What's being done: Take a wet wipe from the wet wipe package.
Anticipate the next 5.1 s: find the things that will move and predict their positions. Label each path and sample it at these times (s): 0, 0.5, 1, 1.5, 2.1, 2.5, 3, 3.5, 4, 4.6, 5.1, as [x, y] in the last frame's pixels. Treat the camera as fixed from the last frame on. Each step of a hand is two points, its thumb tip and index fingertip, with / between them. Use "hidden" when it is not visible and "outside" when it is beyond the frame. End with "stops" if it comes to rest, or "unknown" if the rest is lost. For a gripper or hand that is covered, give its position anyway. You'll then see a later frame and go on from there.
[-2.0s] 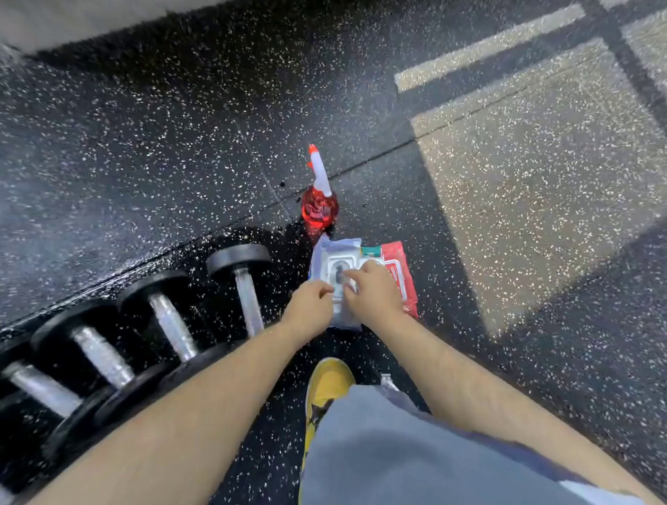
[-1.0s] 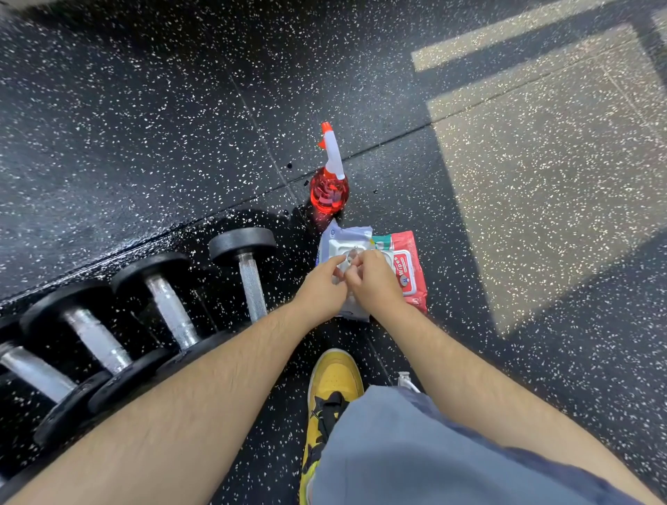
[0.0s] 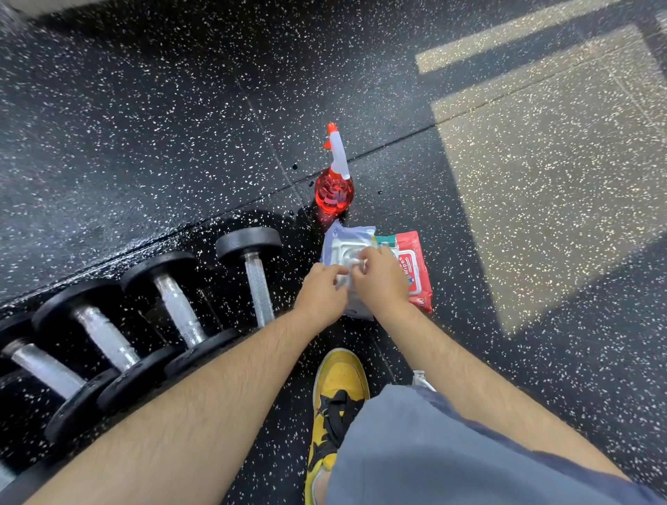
lavender wet wipe package: [349, 267] [349, 265] [346, 267] [350, 267] [347, 264] [344, 267] [343, 267] [345, 271] [349, 274] [349, 291] [336, 294]
white wet wipe: hidden hidden hidden hidden hidden hidden hidden [351, 267] [355, 256] [351, 231] [301, 241]
left hand: [343, 282]/[347, 268] [335, 286]/[348, 259] [342, 278]/[324, 280] [346, 273]/[334, 282] [339, 279]/[334, 286] [340, 281]/[335, 289] [338, 278]/[332, 287] [336, 278]/[331, 286] [343, 266]/[344, 275] [344, 251]/[339, 233] [315, 260]/[297, 256]
right hand: [360, 264]/[359, 262] [359, 272]/[354, 267] [352, 274]/[348, 270] [358, 275]/[352, 271] [351, 270]/[350, 272] [354, 268]/[350, 272] [352, 266]/[353, 275] [367, 259]/[366, 264] [375, 245]/[372, 249] [387, 209]/[384, 215] [327, 217]/[322, 227]

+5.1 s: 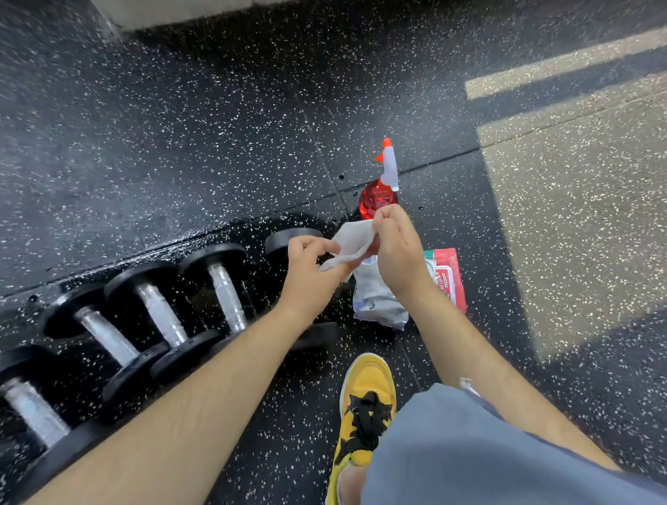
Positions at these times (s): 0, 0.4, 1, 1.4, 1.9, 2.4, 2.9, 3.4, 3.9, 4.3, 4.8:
lavender wet wipe package: [377, 294] [377, 294] [384, 280] [379, 282] [386, 279] stops
white wet wipe: [351, 243] [303, 246] [283, 258] [308, 259] [319, 268] [276, 267] [256, 280] [269, 272] [267, 286] [274, 287] [283, 296]
crumpled white wet wipe: hidden [343, 284] [341, 266] [416, 274] [399, 278] stops
left hand: [362, 261]/[345, 257] [292, 238]/[309, 241] [270, 250]/[282, 252] [297, 252]/[309, 253] [306, 260]/[314, 270] [241, 269]/[260, 269] [244, 240]/[254, 252] [223, 239]/[250, 264] [243, 276]/[250, 269] [223, 306]/[249, 297] [247, 298]/[257, 278]
right hand: [380, 222]/[374, 230] [304, 238]/[303, 217] [360, 266]/[357, 260] [430, 262]/[429, 264] [330, 220]/[318, 250] [290, 274]/[285, 242] [241, 273]/[247, 257] [282, 263]/[281, 265] [299, 273]/[289, 269] [324, 273]/[299, 282] [330, 285]/[307, 287]

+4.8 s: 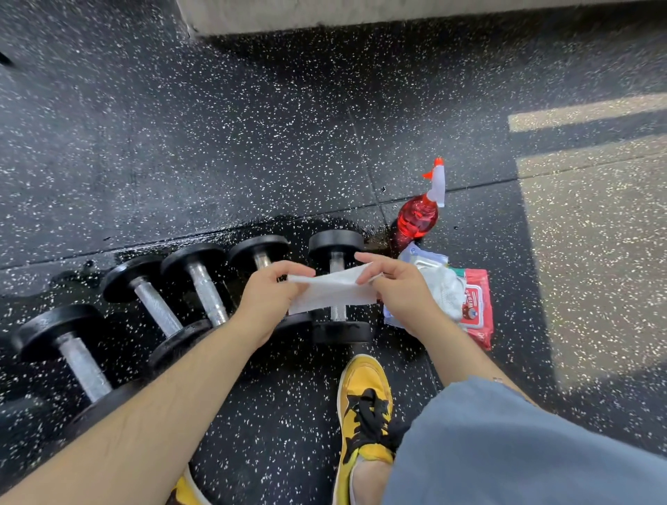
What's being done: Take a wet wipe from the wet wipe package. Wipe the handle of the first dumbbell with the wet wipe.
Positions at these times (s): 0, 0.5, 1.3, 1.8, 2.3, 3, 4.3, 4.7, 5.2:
white wet wipe: [333, 288] [344, 286] [328, 263] [324, 261] [338, 263] [332, 268] [347, 275] [332, 271] [329, 271]
left hand: [298, 286]/[312, 269] [337, 298]/[337, 281] [326, 342]/[321, 320] [322, 345]/[319, 321] [320, 345]/[319, 322] [321, 345]/[321, 320] [319, 344]/[308, 331] stops
right hand: [376, 285]/[360, 282] [338, 286]/[343, 281] [338, 258]/[334, 263] [330, 274]/[327, 276] [344, 259]/[341, 267] [337, 269]/[331, 266] [344, 273]/[339, 271] [339, 272]/[332, 274] [338, 272]/[335, 273]

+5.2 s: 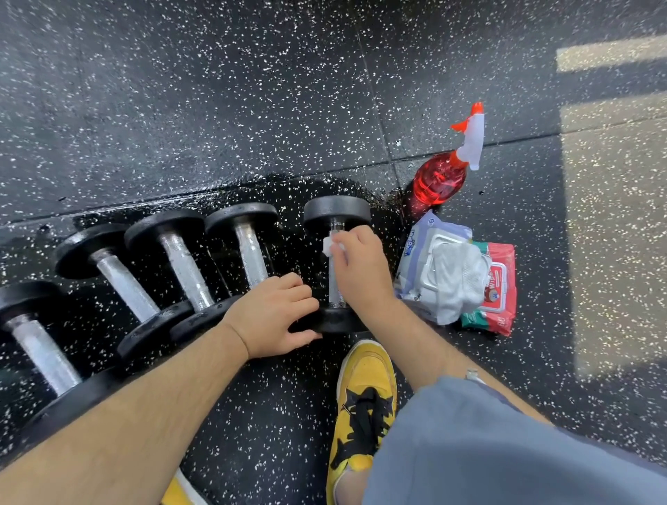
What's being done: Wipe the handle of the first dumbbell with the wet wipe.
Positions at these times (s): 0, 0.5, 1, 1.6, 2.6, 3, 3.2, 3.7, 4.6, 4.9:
white wet wipe: [331, 246] [346, 256] [330, 243] [325, 246] [348, 256] [328, 260] [324, 259] [326, 262] [341, 272] [328, 271]
right hand: [342, 247]/[338, 248] [349, 257]/[341, 255] [345, 243]/[339, 249] [343, 246]/[337, 253] [350, 255]/[346, 257] [339, 262]/[334, 266] [335, 256]/[331, 258] [342, 256]/[336, 263] [348, 273]/[342, 272] [334, 266]/[334, 270]

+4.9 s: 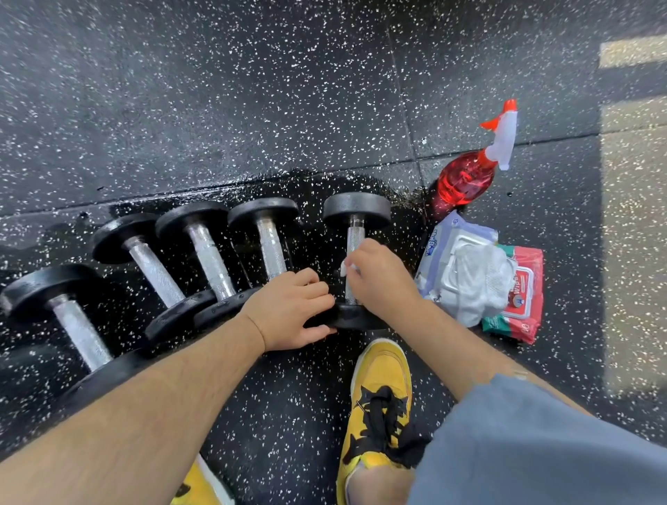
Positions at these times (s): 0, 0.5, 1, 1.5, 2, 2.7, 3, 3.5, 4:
white wet wipe: [346, 268] [338, 271] [359, 241] [355, 255] [355, 272] [364, 285] [347, 277] [343, 289] [351, 288]
right hand: [353, 263]/[353, 267] [347, 273]/[339, 276] [369, 244]/[360, 239] [357, 259]/[357, 252] [363, 270]/[356, 270] [367, 279]/[367, 279] [355, 277]/[348, 277] [349, 277]/[344, 287] [362, 280]/[353, 282]

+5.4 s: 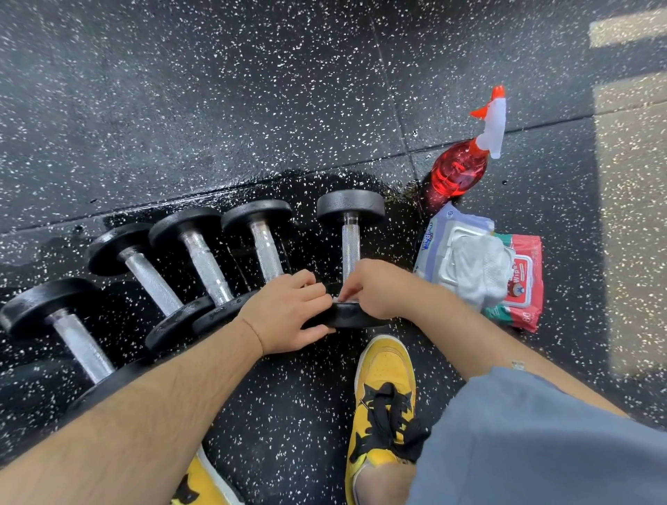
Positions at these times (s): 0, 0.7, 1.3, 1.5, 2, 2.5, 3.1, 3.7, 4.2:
white wet wipe: [342, 299] [362, 299] [357, 300] [345, 299] [350, 298] [363, 296] [358, 247] [379, 248] [360, 263]
small black dumbbell with chrome handle: [351, 259] [351, 259] [351, 259] [351, 259] [351, 259] [351, 259] [352, 261] [368, 262] [346, 264]
left hand: [331, 327]/[322, 309] [331, 327]/[322, 309] [330, 327]/[321, 309] [331, 328]/[322, 308] [330, 327]/[322, 308] [331, 327]/[322, 308] [331, 328]/[324, 304] [334, 332]/[328, 293] [327, 333]/[323, 303]
right hand: [364, 292]/[338, 303] [384, 290]/[363, 301] [371, 292]/[355, 302] [363, 291]/[342, 304] [384, 287]/[354, 304] [352, 290]/[380, 296] [341, 256]/[364, 264] [362, 259]/[388, 261] [341, 260]/[366, 265]

